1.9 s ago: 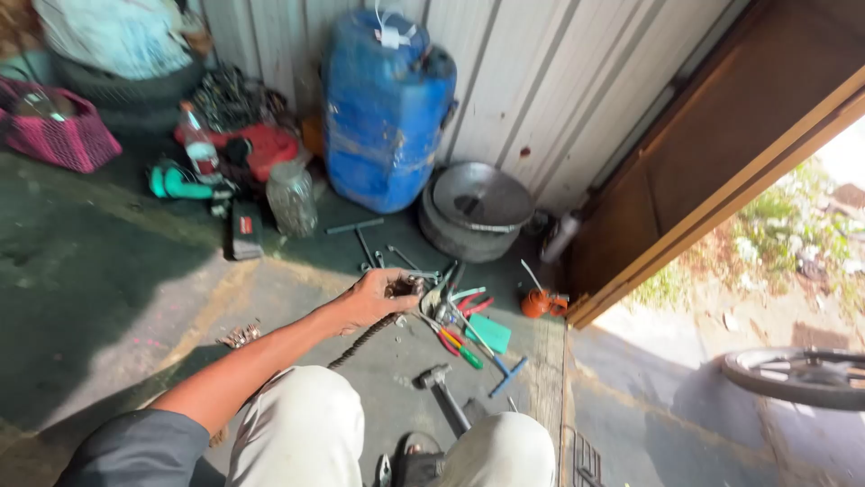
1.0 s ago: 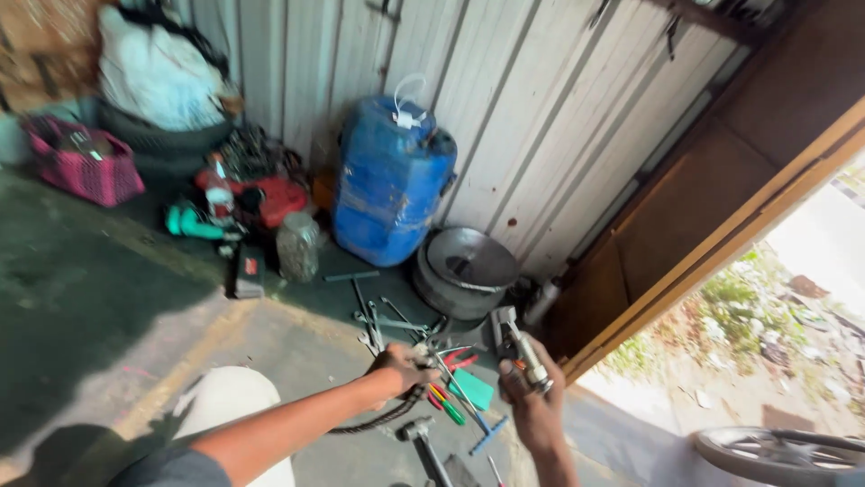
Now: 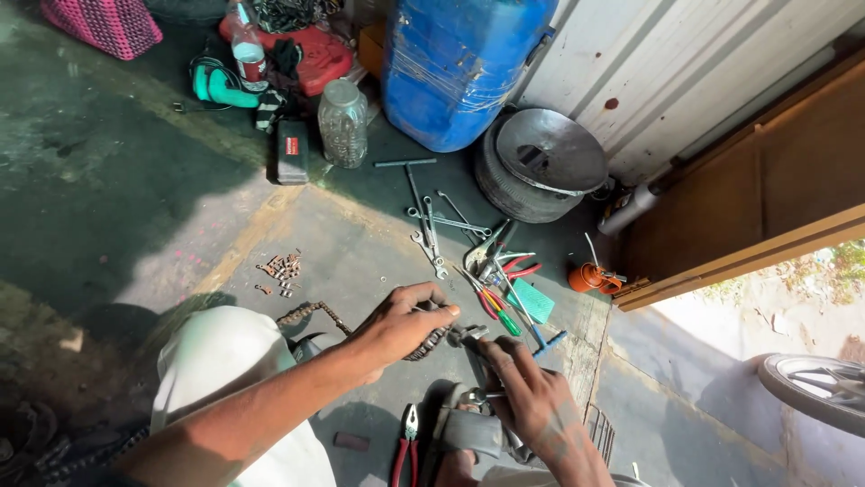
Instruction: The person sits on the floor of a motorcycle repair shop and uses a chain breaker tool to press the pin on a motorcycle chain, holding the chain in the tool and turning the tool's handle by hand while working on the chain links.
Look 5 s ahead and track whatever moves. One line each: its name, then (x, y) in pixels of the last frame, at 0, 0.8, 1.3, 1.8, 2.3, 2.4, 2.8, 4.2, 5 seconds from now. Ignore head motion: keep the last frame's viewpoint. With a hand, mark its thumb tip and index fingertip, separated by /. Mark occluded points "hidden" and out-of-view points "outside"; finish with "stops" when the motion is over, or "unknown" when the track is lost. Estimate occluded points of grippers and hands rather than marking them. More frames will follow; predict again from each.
motorcycle chain: (341, 325) (344, 344) (344, 328) (336, 311) stops
metal chain breaker tool: (481, 368) (460, 384) (463, 381) (512, 359) (481, 370) (471, 372) (456, 364) (456, 353) (451, 345)
left hand: (454, 313)/(447, 324) (461, 341)/(450, 349) (457, 341)/(450, 349) (430, 316)/(428, 322) (421, 317)/(421, 327) (421, 318)/(420, 326) (422, 320)/(419, 329) (438, 318)/(432, 326) (432, 309)/(420, 321)
right hand: (496, 387)/(491, 339) (475, 413)/(457, 366) (475, 413)/(454, 364) (523, 373)/(517, 341) (492, 393)/(497, 372) (478, 399)/(484, 370) (467, 396)/(473, 364) (476, 379)/(477, 348) (461, 394)/(471, 337)

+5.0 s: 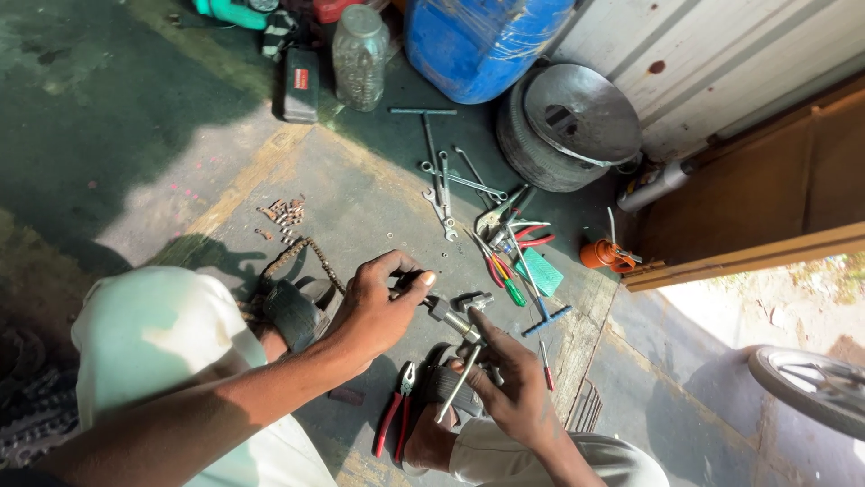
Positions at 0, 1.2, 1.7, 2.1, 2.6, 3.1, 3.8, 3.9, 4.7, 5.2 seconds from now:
motorcycle chain: (328, 269) (350, 257) (350, 241) (345, 238) (339, 240) (345, 247) (341, 251) (340, 250) (338, 265) (338, 274)
metal chain breaker tool: (451, 318) (453, 321) (445, 308) (437, 296) (447, 285) (460, 277) (463, 277) (462, 278) (458, 279) (467, 300)
left hand: (433, 278)/(419, 289) (439, 283)/(430, 293) (431, 275)/(422, 285) (420, 265)/(415, 274) (433, 241)/(427, 252) (446, 236)/(441, 245) (447, 240)/(440, 253) (450, 243)/(441, 256) (450, 238)/(442, 254) (466, 247)/(456, 263)
right hand: (458, 371)/(473, 310) (484, 354)/(496, 304) (466, 340)/(472, 318) (461, 330)/(457, 319) (462, 323)/(470, 295) (476, 315)/(473, 297) (482, 331)/(497, 277) (486, 326)/(493, 281) (479, 335)/(477, 290) (523, 308)/(569, 258)

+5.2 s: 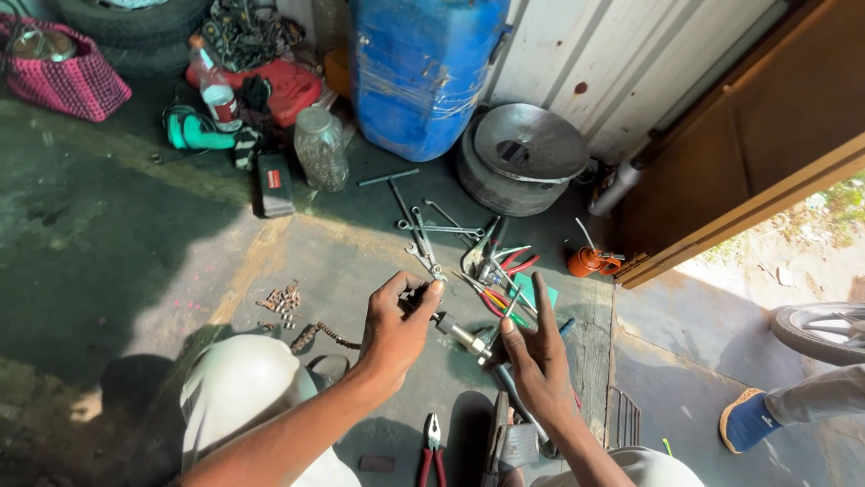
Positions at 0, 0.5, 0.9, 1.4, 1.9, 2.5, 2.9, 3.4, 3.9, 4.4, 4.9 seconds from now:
metal chain breaker tool: (454, 331) (456, 325) (453, 323) (458, 325) (462, 329) (451, 324) (462, 334) (468, 337) (463, 334) (466, 338) (475, 349)
left hand: (441, 285)/(437, 301) (438, 279)/(435, 299) (436, 280)/(433, 299) (438, 283)/(435, 302) (446, 290)/(441, 307) (437, 284)/(431, 304) (453, 299)/(442, 315) (452, 295)/(445, 313) (450, 291)/(444, 308) (454, 295)/(446, 310) (471, 316)/(455, 329)
right hand: (503, 326)/(534, 272) (472, 367)/(480, 365) (477, 408)/(463, 385) (488, 371)/(499, 358) (479, 363)/(487, 343) (464, 427)/(472, 317) (496, 354)/(491, 335) (506, 320)/(508, 368) (475, 384)/(489, 359) (481, 393)/(497, 380) (500, 353)/(500, 359)

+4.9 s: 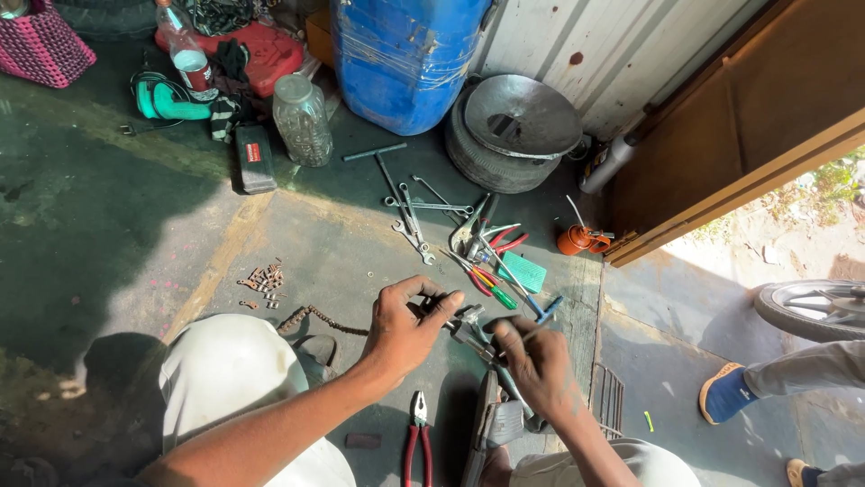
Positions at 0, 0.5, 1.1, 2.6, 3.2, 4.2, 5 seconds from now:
motorcycle chain: (338, 326) (345, 328) (358, 340) (524, 317) (505, 411) (351, 369) (342, 371)
metal chain breaker tool: (466, 333) (477, 334) (498, 322) (705, 278) (580, 320) (493, 360) (501, 366)
left hand: (462, 300)/(446, 313) (467, 305)/(459, 310) (468, 288)/(479, 268) (468, 351)/(460, 348) (484, 347)/(446, 283) (508, 387)/(483, 352) (514, 398)/(500, 362)
right hand: (492, 337)/(492, 343) (486, 324)/(474, 339) (525, 295)/(499, 324) (798, 266)/(712, 260) (635, 284)/(576, 309) (543, 328)/(571, 259) (534, 400)/(542, 302)

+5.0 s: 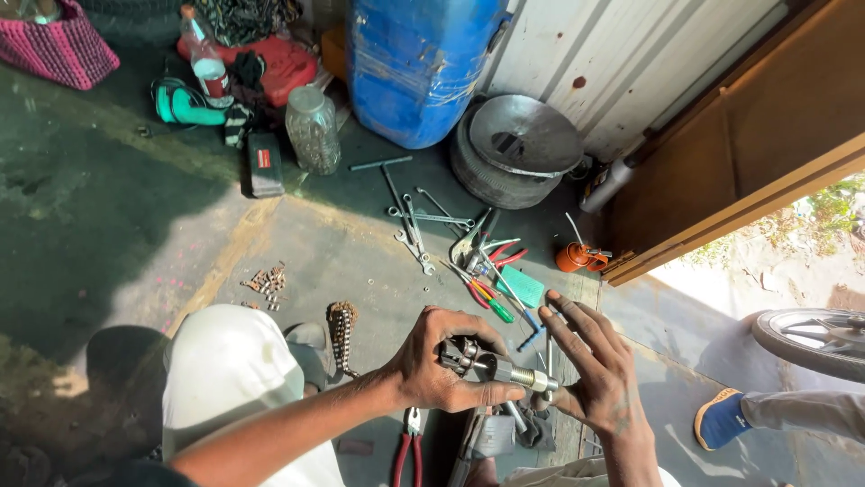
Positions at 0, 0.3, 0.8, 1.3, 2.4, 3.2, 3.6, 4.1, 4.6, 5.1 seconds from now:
motorcycle chain: (345, 363) (359, 351) (365, 342) (356, 338) (363, 335) (372, 337) (370, 343) (374, 334) (367, 336) (366, 336)
metal chain breaker tool: (500, 369) (485, 354) (484, 368) (484, 386) (486, 388) (502, 349) (500, 315) (482, 298) (482, 304) (486, 314)
left hand: (510, 400)/(499, 365) (500, 379)/(488, 353) (496, 382)/(481, 357) (491, 411)/(483, 372) (494, 411)/(487, 368) (515, 376)/(502, 317) (514, 333)/(504, 338) (496, 319)/(472, 322) (497, 325)/(470, 327) (500, 340)/(474, 338)
right hand: (531, 406)/(544, 310) (528, 392)/(532, 305) (517, 384)/(509, 323) (515, 376)/(510, 321) (529, 398)/(514, 346) (563, 351)/(530, 351) (555, 325)/(528, 327) (520, 319)/(519, 292) (516, 326)/(515, 284) (519, 337)/(512, 302)

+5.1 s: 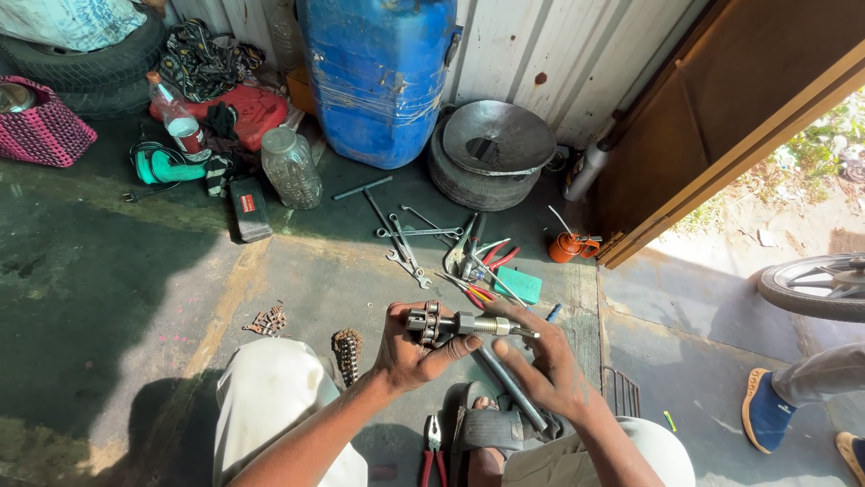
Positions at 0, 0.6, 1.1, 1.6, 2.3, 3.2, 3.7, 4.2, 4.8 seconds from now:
metal chain breaker tool: (462, 323) (470, 323) (479, 333) (501, 360) (496, 357) (467, 322) (447, 312) (450, 317) (466, 328)
left hand: (478, 346)/(456, 348) (482, 342)/(469, 343) (496, 349)/(463, 336) (500, 376)/(473, 335) (493, 374)/(472, 326) (483, 344)/(460, 316) (461, 317)/(434, 341) (457, 318)/(451, 340) (470, 332)/(455, 307)
right hand: (497, 340)/(485, 307) (534, 326)/(492, 310) (546, 342)/(500, 313) (581, 372)/(514, 336) (571, 363)/(509, 338) (529, 331)/(553, 280) (486, 388)/(497, 298) (490, 363)/(494, 303) (499, 382)/(514, 321)

